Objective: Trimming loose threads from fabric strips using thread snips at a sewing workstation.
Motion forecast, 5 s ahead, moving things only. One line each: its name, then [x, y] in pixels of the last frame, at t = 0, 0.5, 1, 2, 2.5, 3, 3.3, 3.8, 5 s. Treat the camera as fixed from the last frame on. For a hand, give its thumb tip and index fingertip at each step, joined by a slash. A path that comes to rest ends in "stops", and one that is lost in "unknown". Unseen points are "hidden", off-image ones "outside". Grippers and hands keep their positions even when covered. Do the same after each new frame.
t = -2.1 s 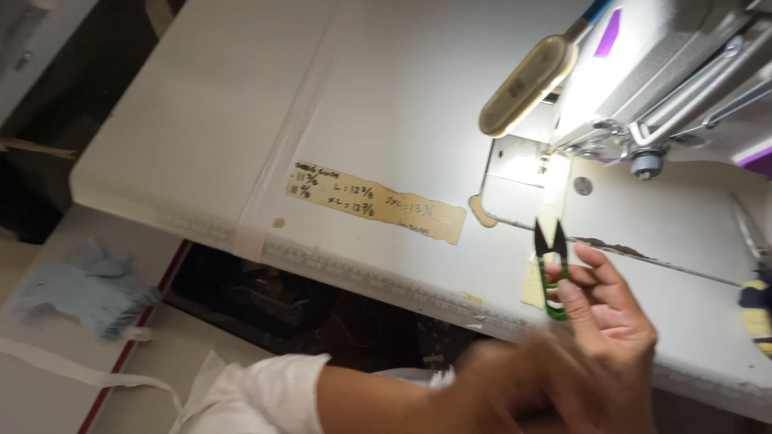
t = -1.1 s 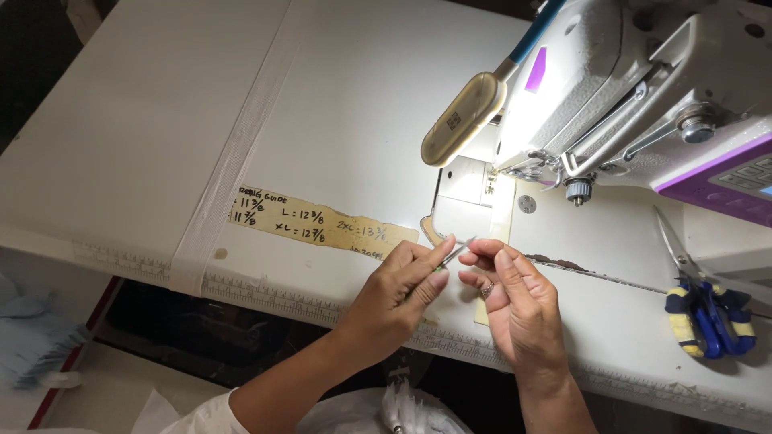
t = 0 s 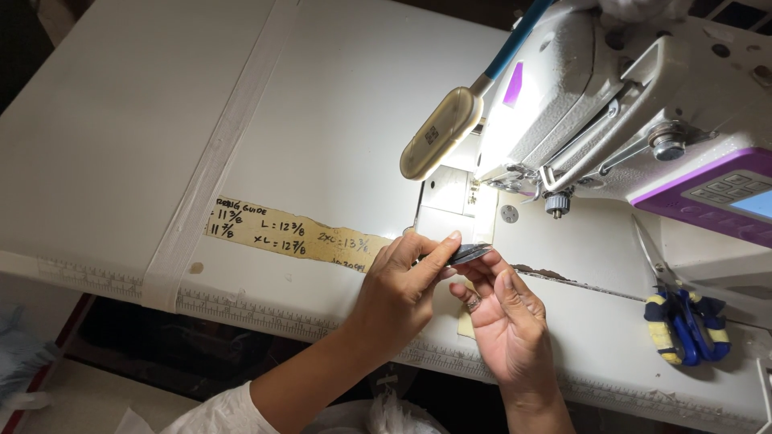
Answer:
green-handled thread snips with black blades: [454, 257] [454, 264] [432, 275] [429, 286] [428, 288] [426, 287] [427, 287] [428, 286] [426, 297]
left hand: [431, 266]/[457, 235] [435, 273]/[456, 243] [422, 285]/[433, 251] [419, 292]/[431, 263] [408, 293]/[430, 265] [410, 293]/[427, 265] [409, 290]/[428, 264] [417, 291]/[431, 265] [414, 302]/[427, 275]
right hand: [502, 276]/[482, 257] [506, 277]/[483, 263] [497, 280]/[483, 282] [479, 290]/[471, 279] [470, 292]/[464, 277] [467, 293]/[461, 280] [466, 295]/[462, 280] [469, 295]/[462, 280] [473, 304]/[469, 294]

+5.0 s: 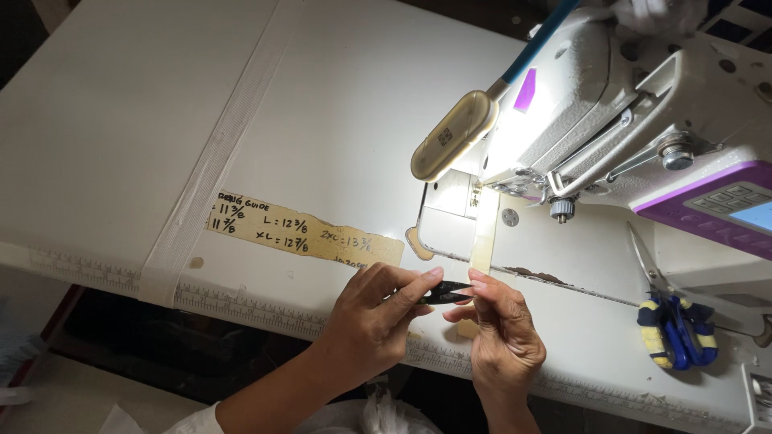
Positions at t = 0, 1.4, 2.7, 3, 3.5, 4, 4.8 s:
green-handled thread snips with black blades: [435, 294] [443, 294] [434, 296] [434, 298] [434, 297] [431, 297] [459, 316]
left hand: [422, 299]/[439, 273] [432, 305]/[451, 276] [423, 303]/[439, 277] [422, 306]/[441, 279] [422, 306]/[441, 281] [424, 304]/[439, 282] [444, 322]/[464, 292]
right hand: [478, 302]/[476, 292] [485, 307]/[483, 291] [473, 311]/[476, 294] [473, 311]/[476, 295] [472, 309]/[475, 292] [470, 308]/[471, 292] [517, 311]/[504, 305]

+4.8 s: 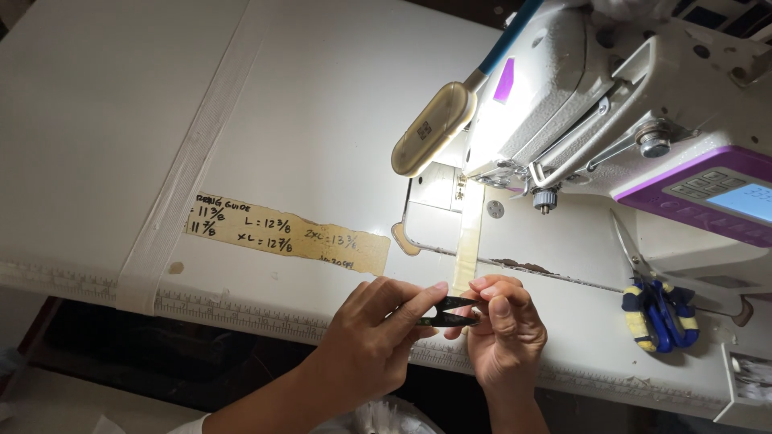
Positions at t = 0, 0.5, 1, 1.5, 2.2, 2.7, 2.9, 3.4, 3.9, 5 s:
green-handled thread snips with black blades: [440, 312] [433, 307] [427, 301] [427, 298] stops
left hand: [426, 319]/[443, 288] [419, 310]/[435, 283] [412, 304]/[429, 280] [414, 303]/[429, 278] [417, 302]/[431, 278] [413, 298]/[432, 276] [403, 295]/[431, 277] [413, 301]/[431, 278] [406, 303]/[421, 279] [412, 304]/[429, 278]
right hand: [499, 304]/[486, 299] [474, 305]/[469, 296] [470, 305]/[465, 296] [470, 305]/[463, 296] [469, 304]/[461, 293] [468, 303]/[457, 292] [469, 304]/[457, 293] [468, 307]/[459, 295] [461, 307]/[457, 294] [460, 302]/[457, 288]

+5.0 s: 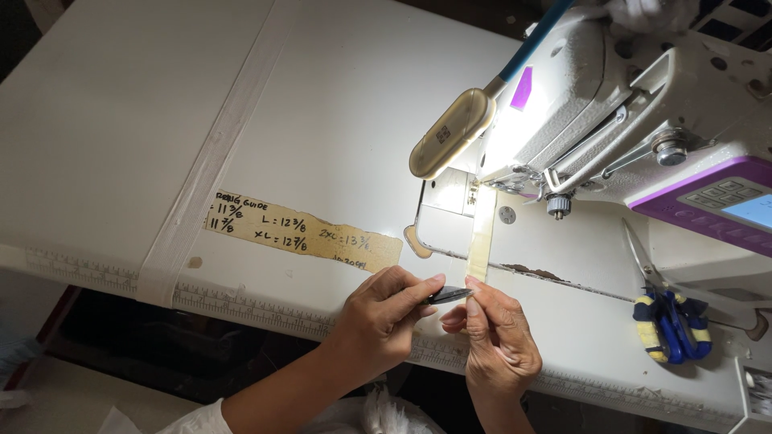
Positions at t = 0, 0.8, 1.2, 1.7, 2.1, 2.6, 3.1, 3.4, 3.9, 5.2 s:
left hand: [424, 303]/[442, 278] [428, 305]/[446, 281] [428, 306]/[445, 282] [423, 305]/[442, 280] [424, 307]/[440, 284] [427, 310]/[441, 287] [427, 309]/[439, 283] [421, 305]/[440, 280] [423, 311]/[440, 288] [416, 293]/[429, 263]
right hand: [472, 304]/[469, 289] [475, 305]/[473, 288] [477, 306]/[474, 288] [472, 310]/[471, 297] [471, 310]/[467, 298] [470, 309]/[467, 296] [474, 307]/[470, 293] [469, 313]/[471, 297] [467, 312]/[466, 299] [547, 306]/[532, 317]

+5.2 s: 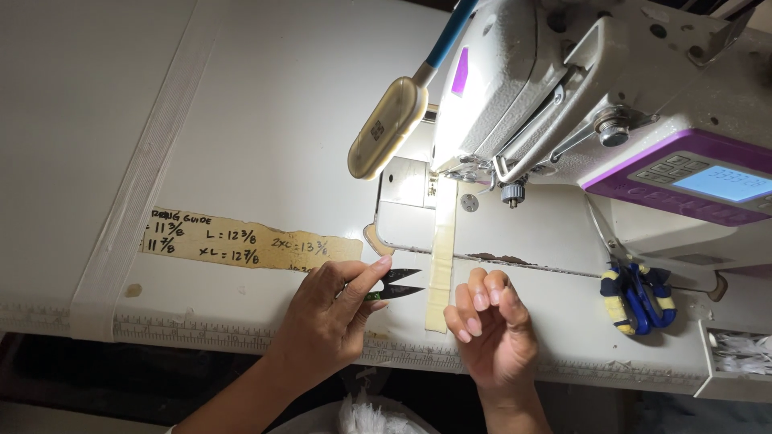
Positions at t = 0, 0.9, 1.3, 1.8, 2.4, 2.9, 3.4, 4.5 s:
green-handled thread snips with black blades: [385, 286] [413, 303] [413, 298] [413, 293] [410, 295] [411, 294] [413, 295] [411, 301]
left hand: [378, 293]/[385, 262] [399, 308]/[412, 279] [390, 299]/[412, 276] [386, 300]/[412, 273] [394, 298]/[411, 275] [399, 298]/[414, 275] [395, 298]/[416, 277] [397, 305]/[411, 278]
right hand: [508, 292]/[495, 305] [466, 296]/[445, 291] [463, 297]/[442, 290] [467, 299]/[443, 292] [468, 300]/[443, 290] [468, 300]/[447, 290] [468, 299]/[447, 290] [462, 299]/[443, 291]

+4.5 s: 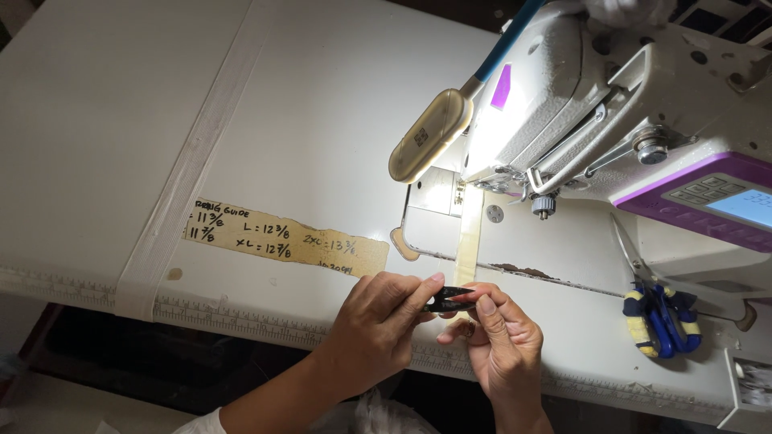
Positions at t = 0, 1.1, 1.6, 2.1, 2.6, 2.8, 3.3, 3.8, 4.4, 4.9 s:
right hand: [486, 303]/[466, 294] [493, 304]/[465, 290] [501, 302]/[467, 287] [502, 300]/[468, 288] [501, 299]/[465, 290] [500, 299]/[464, 290] [499, 305]/[465, 287] stops

